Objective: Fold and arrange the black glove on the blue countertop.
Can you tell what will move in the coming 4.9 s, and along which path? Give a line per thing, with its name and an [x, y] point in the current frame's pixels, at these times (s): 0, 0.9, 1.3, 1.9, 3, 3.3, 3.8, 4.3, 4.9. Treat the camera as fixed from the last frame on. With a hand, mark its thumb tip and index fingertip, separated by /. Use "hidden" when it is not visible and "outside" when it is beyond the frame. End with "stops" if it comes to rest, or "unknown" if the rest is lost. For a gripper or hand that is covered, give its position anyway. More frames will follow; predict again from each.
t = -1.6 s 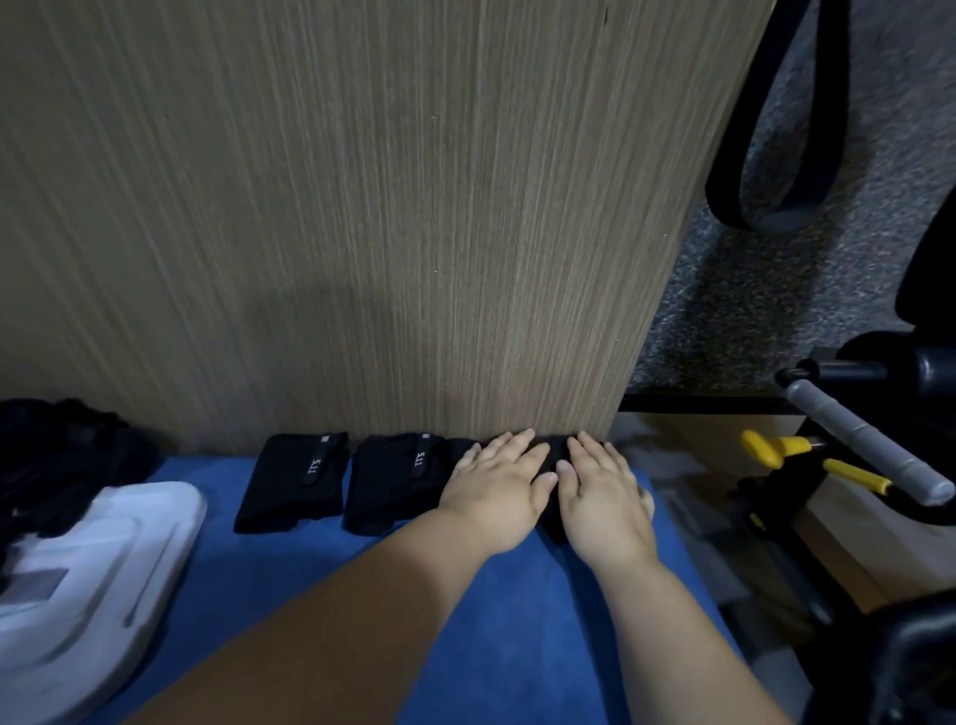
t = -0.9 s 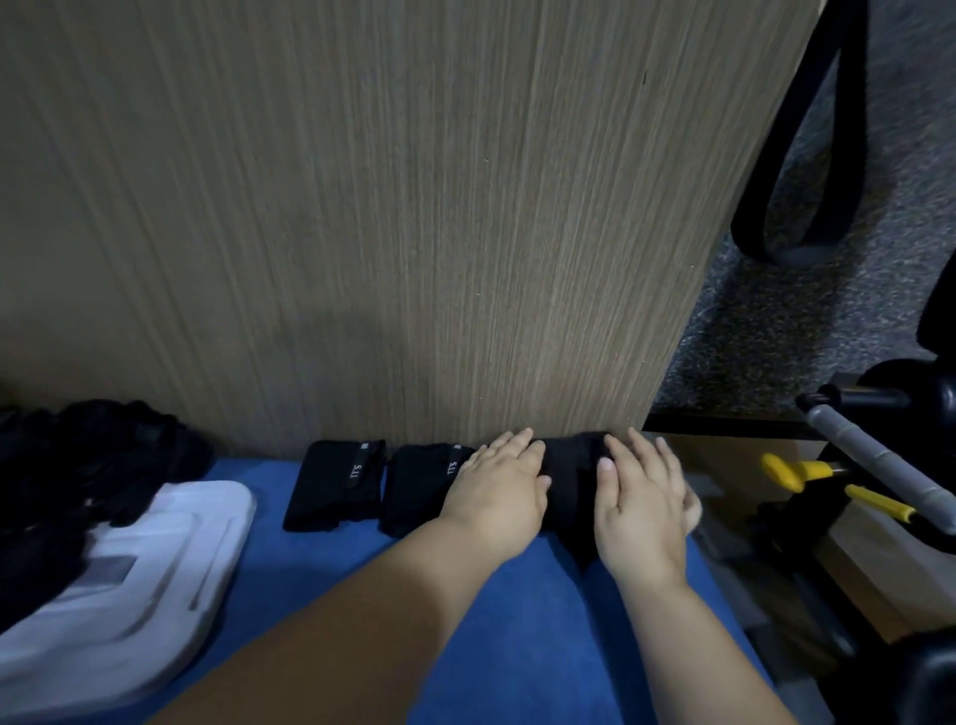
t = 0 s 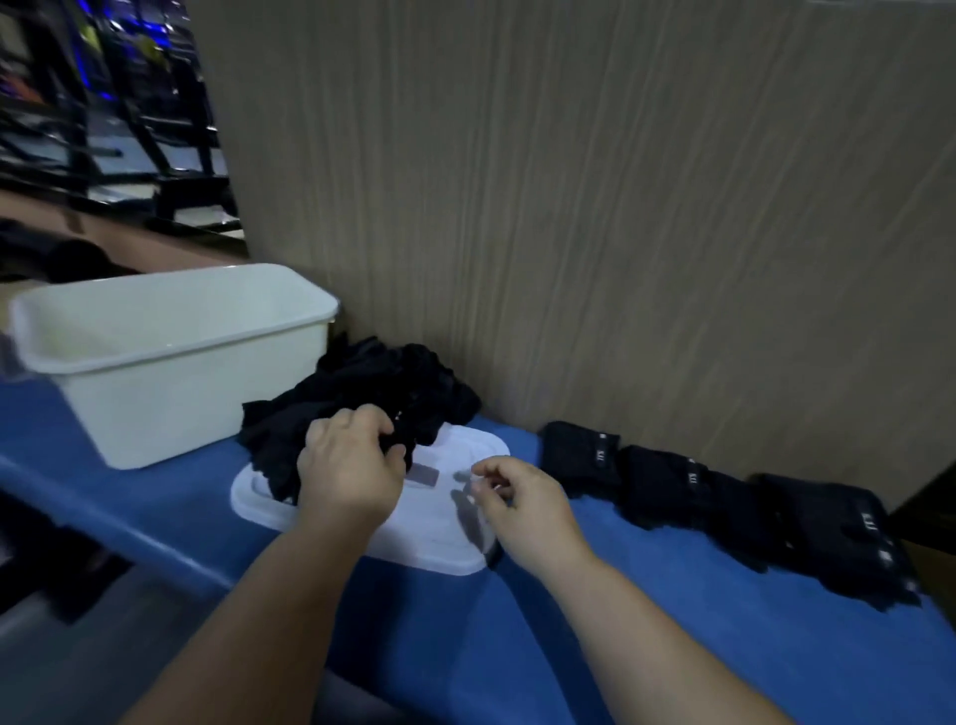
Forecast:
black fingerless glove: [391, 433] [449, 472] [606, 578] [671, 621] [691, 629] [703, 627] [672, 627] [714, 614] [711, 608]
left hand: [398, 438]/[386, 422] [433, 471]/[424, 437] [598, 583]/[595, 543] [667, 630]/[675, 559] [648, 642]/[658, 606] [672, 646]/[674, 610] [646, 590]/[631, 591] [670, 640]/[670, 588] [672, 611]/[674, 575]
right hand: [476, 482]/[469, 471] [477, 472]/[472, 471] [626, 598]/[627, 570] [711, 635]/[683, 581] [717, 657]/[741, 655] [744, 641]/[757, 639] [702, 702]/[699, 639] [716, 629]/[742, 625] [722, 639]/[756, 647]

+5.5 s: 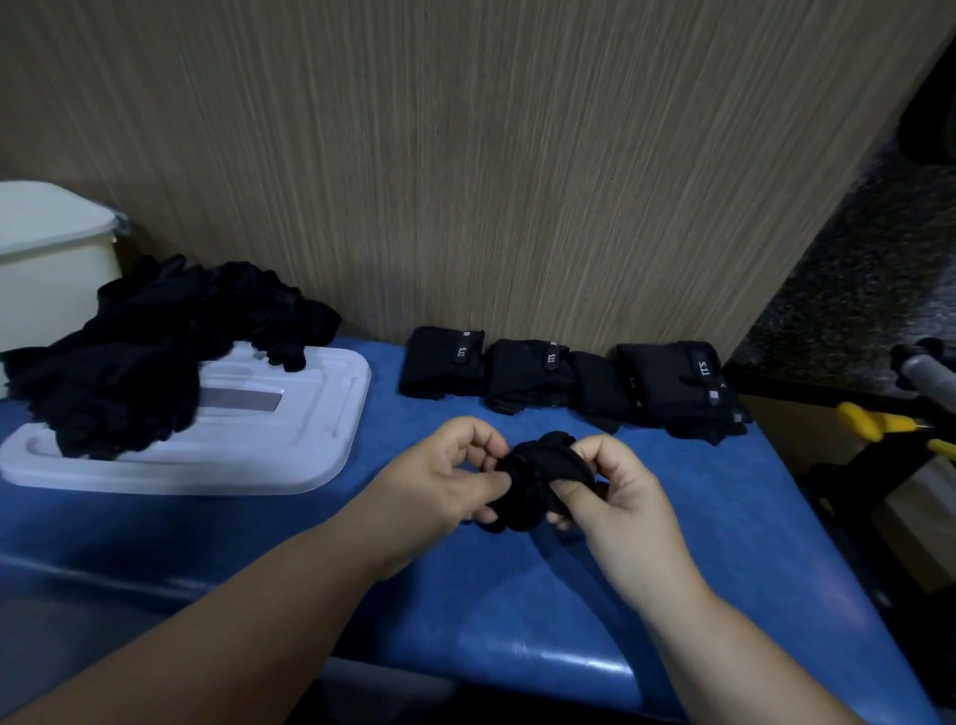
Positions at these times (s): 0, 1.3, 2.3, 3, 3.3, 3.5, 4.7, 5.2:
black fingerless glove: [538, 481] [521, 469] [550, 450] [549, 454] [541, 449] [507, 480] [528, 509] [520, 505]
left hand: [506, 479]/[508, 464] [487, 444]/[462, 464] [519, 423]/[524, 444] [497, 441]/[475, 402] [553, 513]/[538, 427] [499, 447]/[502, 424] [506, 432]/[497, 447] [481, 422]/[469, 434]
right hand: [551, 482]/[560, 480] [544, 473]/[555, 445] [557, 459]/[555, 455] [567, 452]/[568, 451] [572, 446]/[538, 443] [589, 434]/[559, 443] [547, 474]/[529, 456] [542, 544]/[526, 477]

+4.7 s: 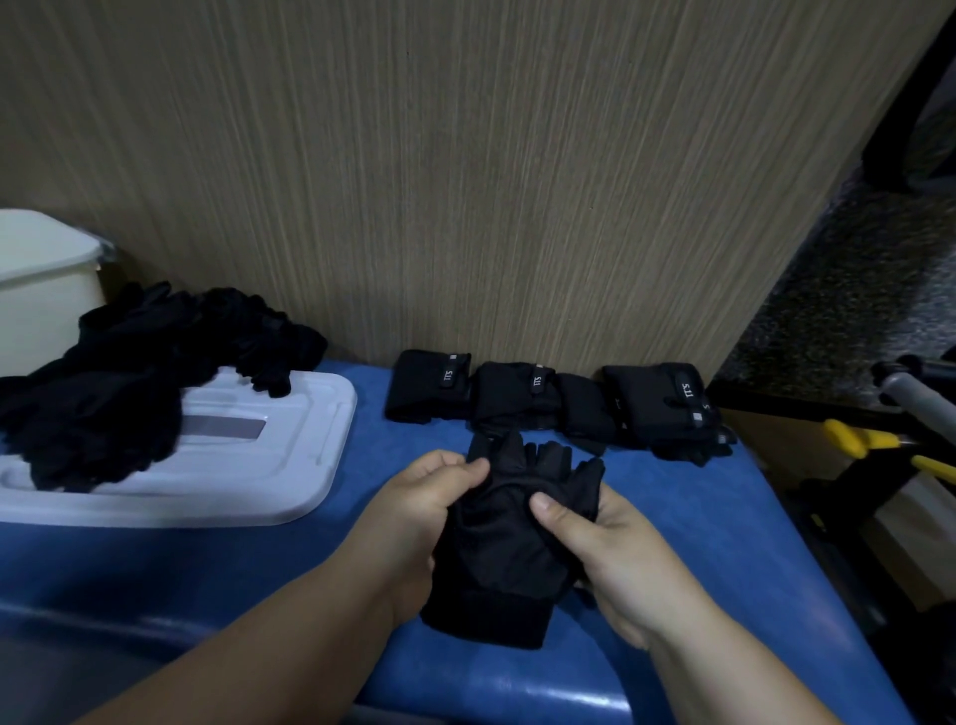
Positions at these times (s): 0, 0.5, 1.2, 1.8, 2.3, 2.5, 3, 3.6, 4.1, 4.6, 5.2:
black fingerless glove: [511, 538] [503, 535] [515, 551] [514, 557] [527, 549] [527, 552] [529, 543] [533, 542] [651, 545] [644, 544] [679, 525]
left hand: [489, 460]/[480, 475] [464, 449]/[452, 462] [463, 476]/[437, 480] [473, 509]/[471, 475] [494, 538]/[526, 537] [501, 539]/[537, 528] [509, 561]/[531, 509] [520, 546]/[528, 510] [628, 573]/[641, 519] [632, 585]/[635, 515] [336, 450]/[337, 427]
right hand: [529, 503]/[513, 483] [525, 575]/[510, 505] [522, 531]/[524, 480] [511, 559]/[502, 492] [517, 554]/[532, 510] [528, 551]/[518, 500] [541, 537]/[530, 475] [561, 513]/[595, 471] [687, 525]/[689, 477] [655, 539]/[657, 487] [446, 493]/[437, 484]

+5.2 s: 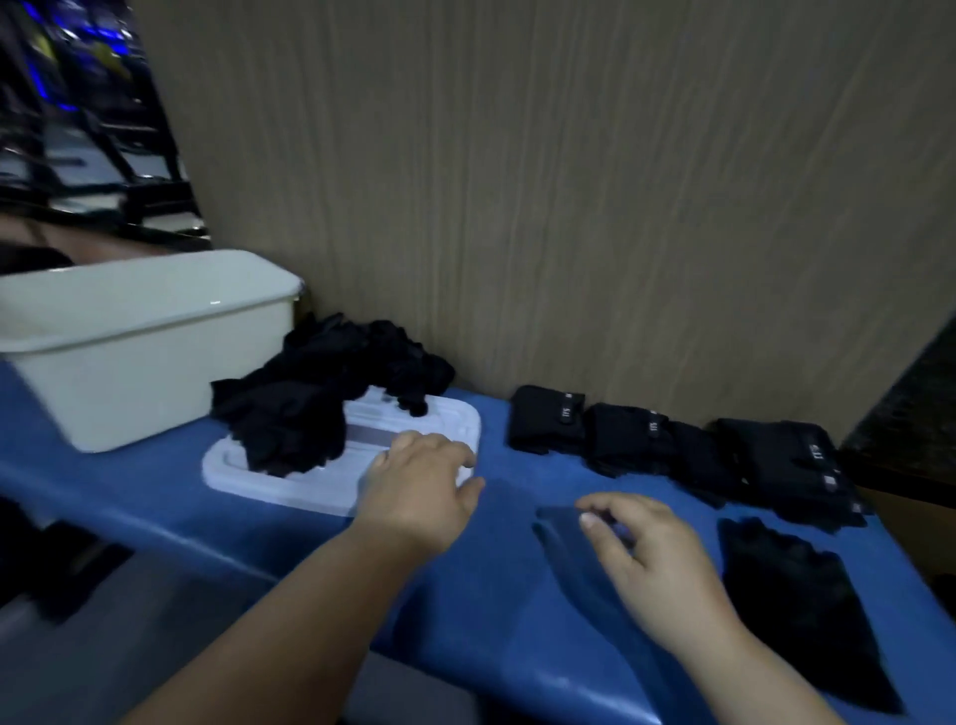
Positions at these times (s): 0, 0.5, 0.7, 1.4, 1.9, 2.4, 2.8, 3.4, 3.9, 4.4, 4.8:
black fingerless glove: hidden [295, 421] [297, 425] [332, 444] [394, 406] [585, 521] [624, 551] [667, 519] [653, 530] [631, 538] [629, 532]
left hand: [482, 467]/[477, 448] [284, 433]/[255, 399] [285, 438]/[274, 409] [303, 421]/[272, 402] [369, 402]/[390, 386] [565, 465]/[580, 468] [638, 530]/[627, 483] [616, 499]/[641, 490] [660, 552]/[649, 535] [616, 500]/[602, 502] [599, 485]/[592, 488]
right hand: [581, 518]/[569, 509] [340, 437]/[351, 413] [307, 425]/[342, 402] [354, 420]/[347, 448] [420, 361]/[427, 375] [618, 487]/[598, 476] [657, 494]/[618, 493] [687, 528]/[685, 472] [659, 548]/[670, 513] [649, 562]/[645, 526] [659, 562]/[640, 494]

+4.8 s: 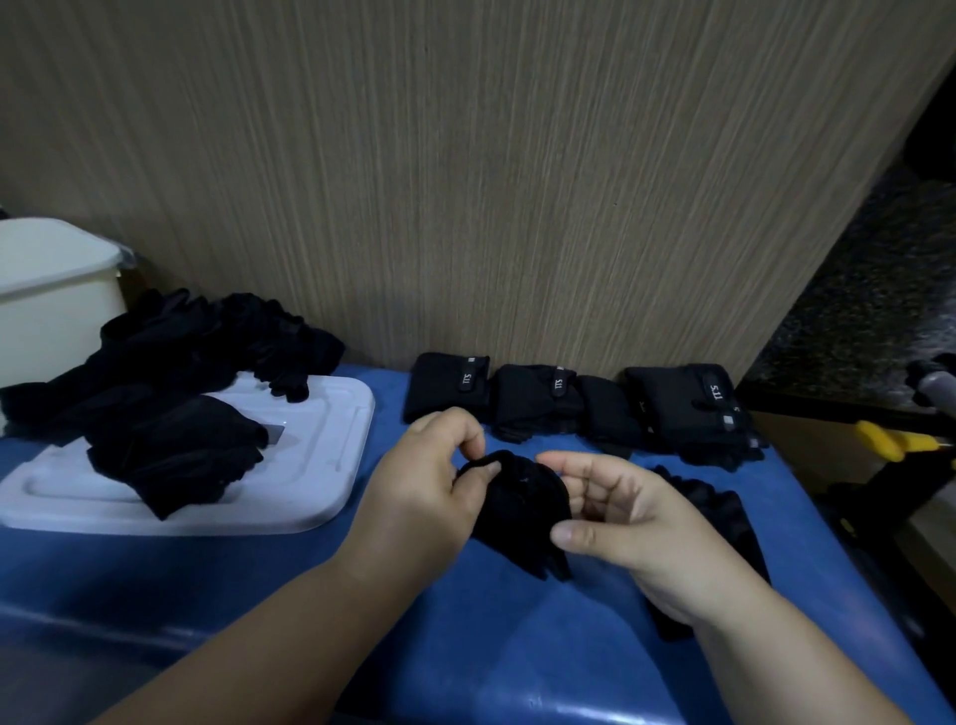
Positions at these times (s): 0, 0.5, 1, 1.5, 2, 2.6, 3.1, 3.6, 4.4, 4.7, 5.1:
black fingerless glove: [520, 511] [545, 513] [551, 508] [525, 507] [536, 543] [523, 506] [560, 490] [542, 507] [531, 516] [530, 533] [517, 549]
left hand: [489, 461]/[476, 467] [510, 483]/[507, 484] [563, 552]/[541, 484] [537, 502]/[507, 483] [536, 460]/[511, 443] [468, 433]/[480, 442] [495, 491]/[508, 457] [534, 496]/[527, 484] [502, 470]/[506, 466] [505, 480]/[462, 442] [487, 483]/[466, 473]
right hand: [550, 543]/[534, 465] [561, 501]/[587, 505] [584, 484]/[611, 493] [541, 520]/[551, 469] [557, 496]/[538, 487] [550, 503]/[548, 473] [615, 440]/[609, 431] [591, 497]/[587, 416] [560, 502]/[581, 402] [562, 497]/[578, 429] [528, 548]/[496, 494]

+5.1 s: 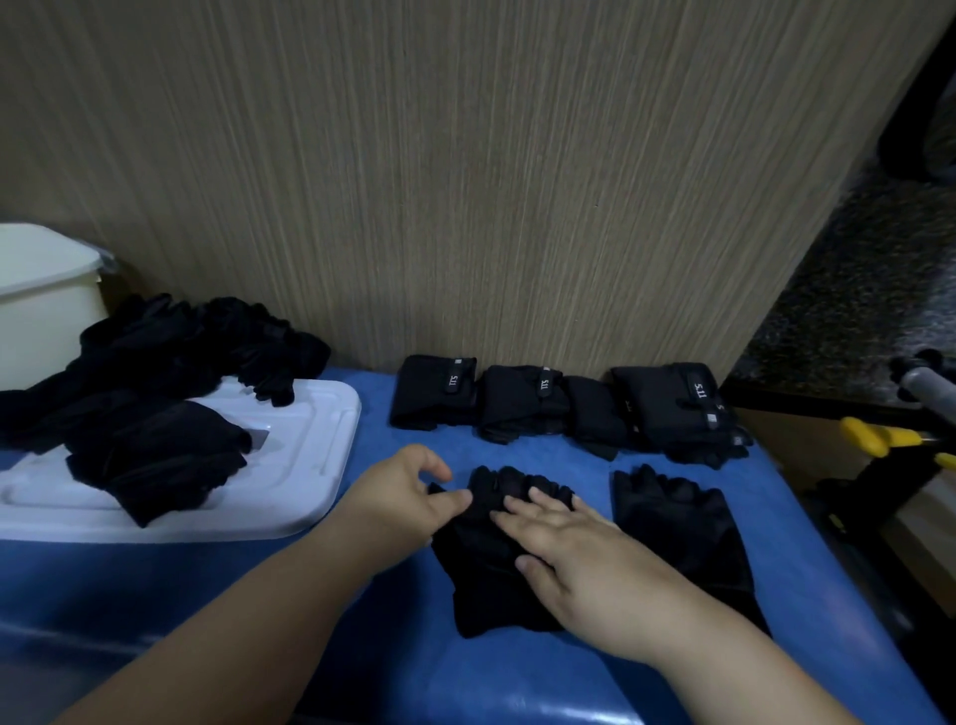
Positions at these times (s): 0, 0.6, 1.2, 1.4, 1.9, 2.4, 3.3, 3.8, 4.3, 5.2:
black fingerless glove: [687, 538] [687, 538] [687, 538] [697, 558] [689, 557] [663, 529] [553, 509] [559, 525] [559, 543] [547, 548]
black fingerless glove: [500, 550] [510, 553] [535, 545] [538, 547] [556, 548] [549, 547] [544, 593] [544, 593] [551, 603] [547, 596]
left hand: [471, 485]/[451, 475] [495, 528]/[497, 503] [522, 553]/[549, 507] [527, 557]/[554, 506] [548, 564]/[560, 505] [558, 556]/[560, 508] [503, 482]/[474, 436] [540, 511]/[557, 471] [536, 554]/[549, 500] [508, 602]/[543, 524]
right hand: [512, 549]/[481, 496] [515, 561]/[502, 507] [622, 485]/[621, 456] [699, 507]/[737, 526] [663, 539]/[685, 500] [642, 472]/[621, 438] [574, 505]/[574, 453] [572, 506]/[565, 459] [563, 538]/[542, 487] [601, 588]/[562, 515]

